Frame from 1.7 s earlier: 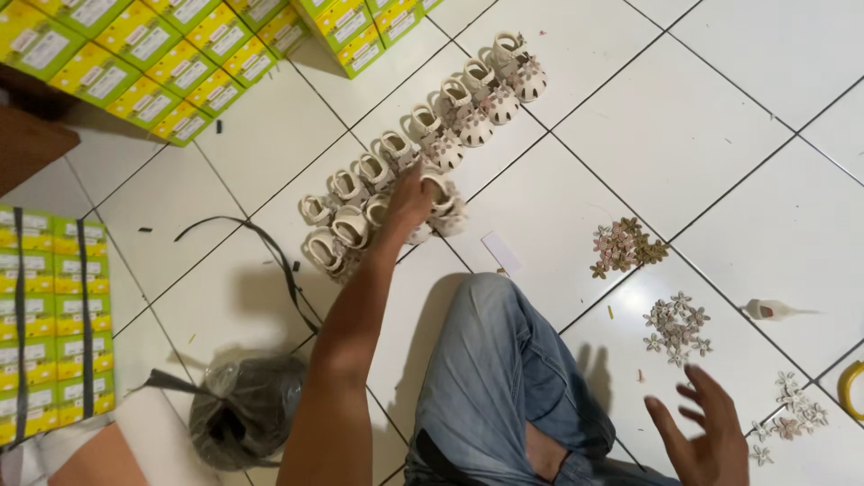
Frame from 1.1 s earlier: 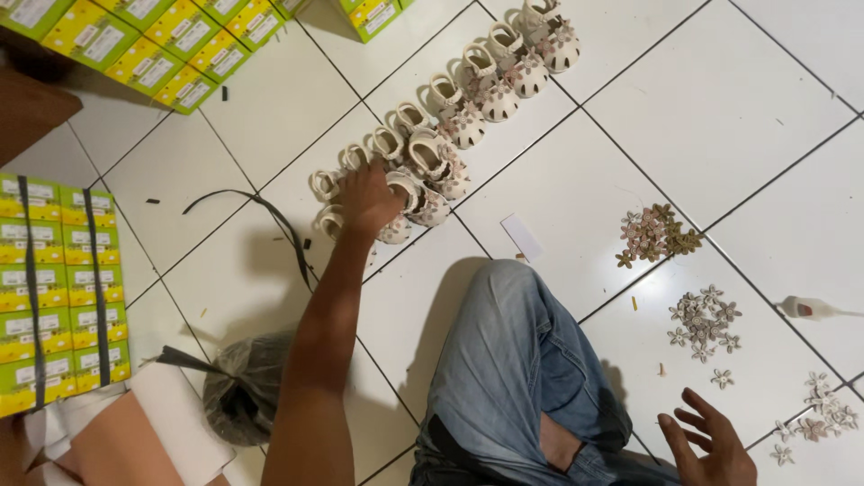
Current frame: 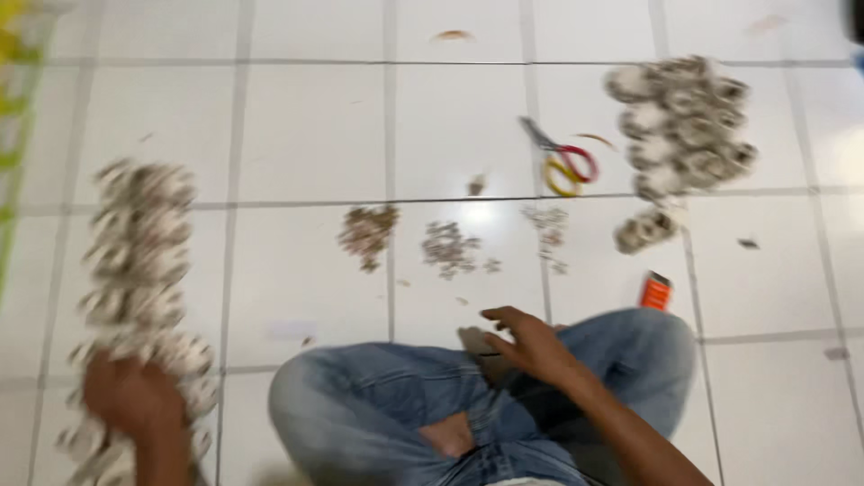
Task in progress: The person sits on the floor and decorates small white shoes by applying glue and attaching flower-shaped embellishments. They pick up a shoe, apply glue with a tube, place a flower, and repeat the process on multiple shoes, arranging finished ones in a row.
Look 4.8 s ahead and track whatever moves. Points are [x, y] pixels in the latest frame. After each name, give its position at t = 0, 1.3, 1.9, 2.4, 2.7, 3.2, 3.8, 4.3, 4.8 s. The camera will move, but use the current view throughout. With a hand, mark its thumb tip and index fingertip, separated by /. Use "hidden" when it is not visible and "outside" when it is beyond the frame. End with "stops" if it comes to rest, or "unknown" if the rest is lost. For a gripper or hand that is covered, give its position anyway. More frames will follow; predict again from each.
small white shoe with braided strap: [645, 229] [616, 309] [563, 400] [561, 459] [538, 445] [450, 329] [469, 270] [479, 312] [473, 306]
small white glue bottle: [477, 185] [477, 185] [477, 185] [477, 185] [477, 185] [477, 185] [521, 300] [545, 324] [548, 305]
left hand: [143, 364]/[114, 352] [580, 272]/[619, 274] [510, 343]/[572, 349] [535, 378]/[577, 408] [513, 378]/[557, 402] [407, 304]/[454, 298] [431, 255]/[475, 243] [436, 295]/[489, 282] [430, 291]/[476, 273]
right hand: [488, 336]/[486, 313] [700, 280]/[677, 271] [608, 379]/[605, 341] [620, 460]/[591, 445] [573, 433]/[548, 419] [491, 171]/[514, 148] [529, 301]/[512, 285] [570, 367]/[564, 337] [576, 334]/[558, 312]

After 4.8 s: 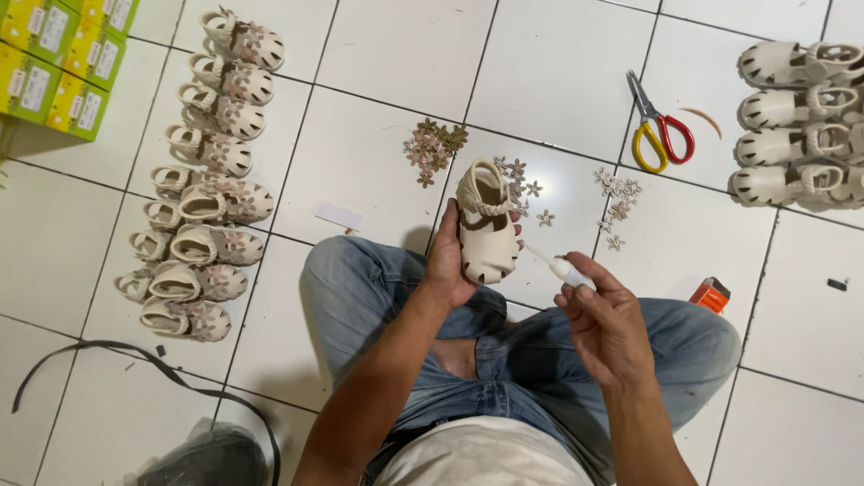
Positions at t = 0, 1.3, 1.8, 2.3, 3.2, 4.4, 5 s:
small white shoe with braided strap: [487, 225] [483, 207] [487, 212] [481, 210] [483, 211] [485, 212] [473, 214]
small white glue bottle: [570, 273] [585, 286] [586, 289] [592, 277] [600, 279] [596, 283] [607, 257]
left hand: [450, 198]/[501, 195] [442, 184]/[496, 178] [446, 190]/[497, 184] [442, 189]/[494, 187] [443, 189]/[496, 183] [445, 190]/[495, 185] [434, 188]/[489, 188]
right hand: [582, 281]/[572, 257] [557, 287]/[572, 265] [557, 288]/[572, 269] [550, 272]/[560, 251] [575, 273]/[581, 260] [573, 272]/[580, 259] [606, 256]/[601, 240]

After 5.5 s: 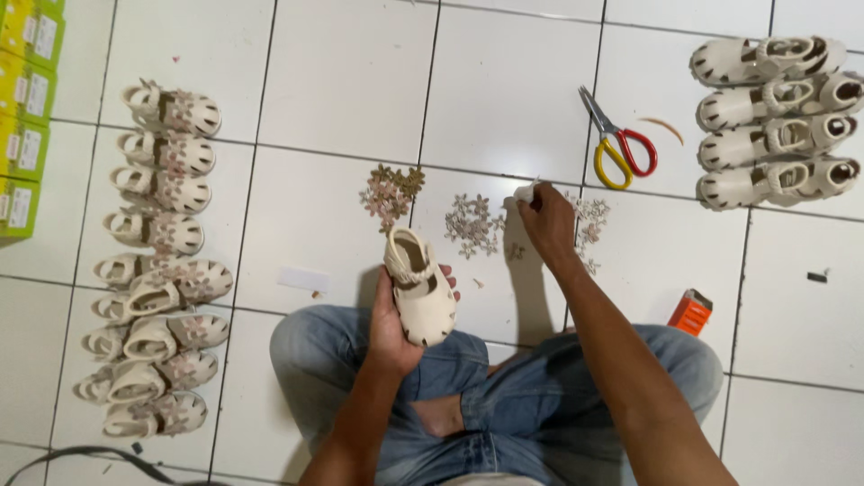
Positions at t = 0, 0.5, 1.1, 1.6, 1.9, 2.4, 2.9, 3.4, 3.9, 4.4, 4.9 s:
small white shoe with braided strap: [420, 288] [427, 277] [440, 317] [479, 334] [488, 339] [488, 344] [492, 342] [493, 344] [498, 351] [516, 365] [513, 368]
gray flower embellishment: [516, 251] [515, 253] [518, 303] [520, 359] [499, 372] [497, 354] [499, 350] [503, 351] [497, 359] [515, 381] [506, 390]
left hand: [381, 267]/[429, 258] [390, 258]/[435, 248] [398, 296]/[452, 289] [434, 312]/[495, 306] [444, 317]/[505, 311] [444, 321]/[504, 314] [447, 319]/[504, 313] [449, 321]/[506, 316] [459, 323]/[513, 321] [480, 330]/[523, 333] [489, 329]/[527, 339]
right hand: [518, 195]/[525, 190] [511, 238]/[526, 235] [529, 324]/[526, 315] [544, 394]/[536, 378] [519, 409]/[518, 398] [514, 389]/[515, 385] [518, 381]/[517, 377] [517, 374]/[519, 374] [550, 406]/[552, 383] [526, 422]/[521, 384] [523, 422]/[515, 417]

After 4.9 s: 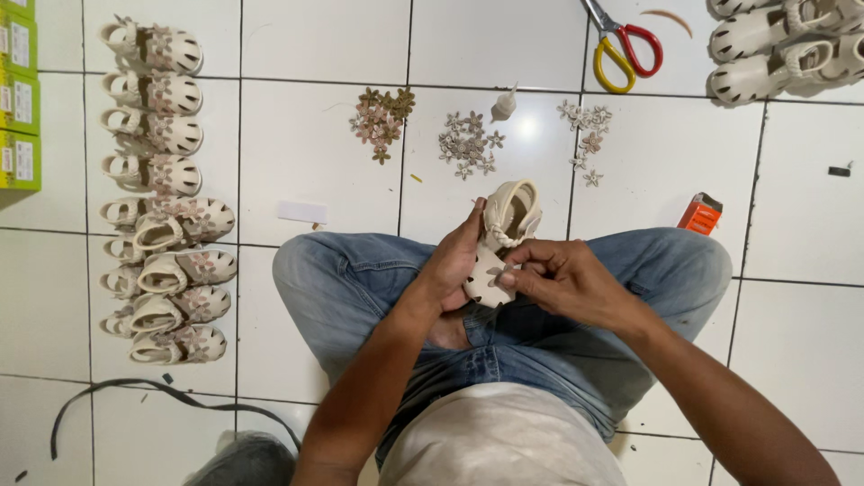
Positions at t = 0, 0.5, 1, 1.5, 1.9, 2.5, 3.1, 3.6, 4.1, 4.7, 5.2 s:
small white shoe with braided strap: [502, 244] [512, 244] [515, 249] [518, 252] [513, 250] [484, 227] [502, 240] [493, 224] [486, 222] [444, 191] [427, 155]
gray flower embellishment: [499, 275] [512, 279] [507, 284] [507, 287] [510, 282] [507, 261] [514, 273] [505, 259] [496, 248] [444, 212] [423, 174]
left hand: [475, 204]/[516, 218] [482, 205]/[522, 219] [486, 208]/[531, 220] [494, 206]/[529, 227] [483, 207]/[523, 225] [434, 207]/[459, 187] [462, 207]/[484, 209] [448, 194]/[489, 191] [443, 195]/[498, 195] [398, 160]/[463, 162] [394, 130]/[445, 130]
right hand: [507, 278]/[502, 279] [518, 284]/[514, 285] [509, 286]/[507, 291] [512, 288]/[500, 282] [509, 283]/[501, 278] [524, 264]/[525, 259] [509, 277]/[509, 278] [517, 277]/[497, 237] [517, 265]/[515, 243] [518, 123]/[533, 109] [498, 94]/[525, 79]

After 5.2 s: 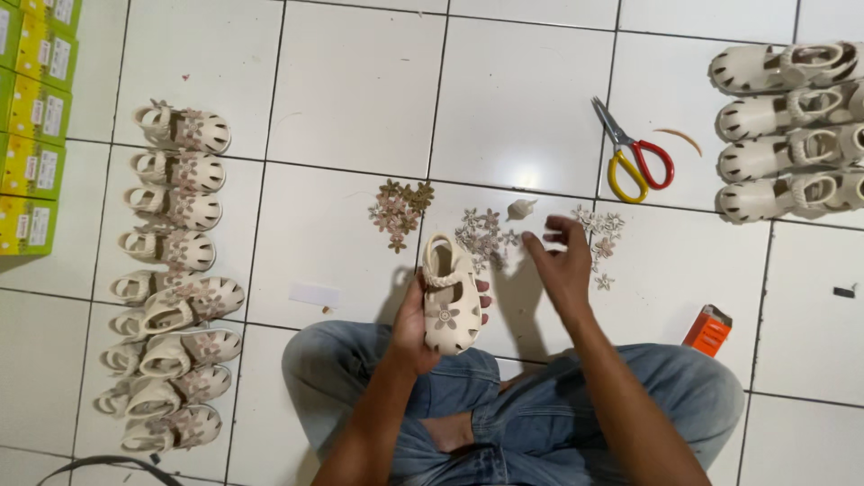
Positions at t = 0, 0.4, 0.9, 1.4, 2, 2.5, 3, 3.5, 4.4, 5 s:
small white shoe with braided strap: [450, 296] [450, 304] [479, 349] [497, 366] [492, 369] [493, 372] [494, 373] [494, 374] [508, 362] [447, 347]
small white glue bottle: [520, 209] [536, 252] [627, 352] [628, 385] [621, 375] [624, 378] [620, 380] [620, 384] [644, 382] [528, 207]
gray flower embellishment: [444, 315] [433, 327] [455, 370] [475, 391] [472, 395] [472, 397] [471, 400] [470, 398] [483, 389] [423, 368]
left hand: [418, 269]/[469, 270] [426, 285]/[460, 284] [456, 339]/[492, 332] [466, 343]/[505, 342] [465, 346]/[511, 343] [465, 346]/[512, 346] [466, 348]/[513, 345] [468, 348]/[513, 347] [478, 349]/[505, 336] [431, 333]/[467, 330]
right hand: [522, 235]/[548, 217] [524, 245]/[528, 235] [601, 406]/[606, 376] [571, 442]/[589, 421] [562, 427]/[572, 400] [566, 430]/[581, 407] [569, 427]/[584, 403] [570, 424]/[583, 403] [598, 424]/[607, 400] [516, 210]/[527, 199]

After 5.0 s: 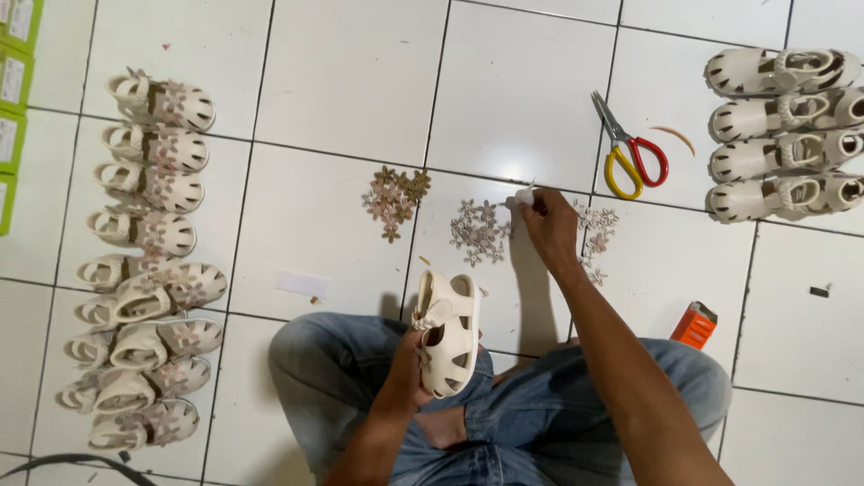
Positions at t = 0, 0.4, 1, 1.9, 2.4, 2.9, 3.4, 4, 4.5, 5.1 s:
small white shoe with braided strap: [445, 335] [439, 334] [451, 366] [489, 370] [493, 381] [494, 381] [496, 383] [497, 384] [492, 409] [491, 428]
gray flower embellishment: [421, 356] [417, 356] [426, 389] [463, 393] [467, 406] [470, 405] [473, 406] [475, 406] [455, 411] [471, 421]
gray flower embellishment: hidden [493, 257] [534, 310] [516, 383] [511, 404] [512, 392] [515, 388] [515, 388] [514, 396] [533, 456]
left hand: [430, 321]/[466, 318] [430, 317]/[457, 317] [436, 345]/[471, 352] [468, 349]/[502, 351] [469, 356]/[498, 354] [475, 358]/[498, 349] [475, 357]/[501, 352] [479, 358]/[503, 353] [488, 371]/[508, 383] [514, 389]/[514, 413]
right hand: [518, 197]/[529, 187] [491, 257]/[496, 245] [546, 313]/[533, 301] [534, 391]/[529, 382] [530, 409]/[529, 401] [530, 393]/[531, 389] [531, 387]/[532, 384] [527, 391]/[534, 390] [607, 422]/[604, 395] [535, 465]/[529, 438]

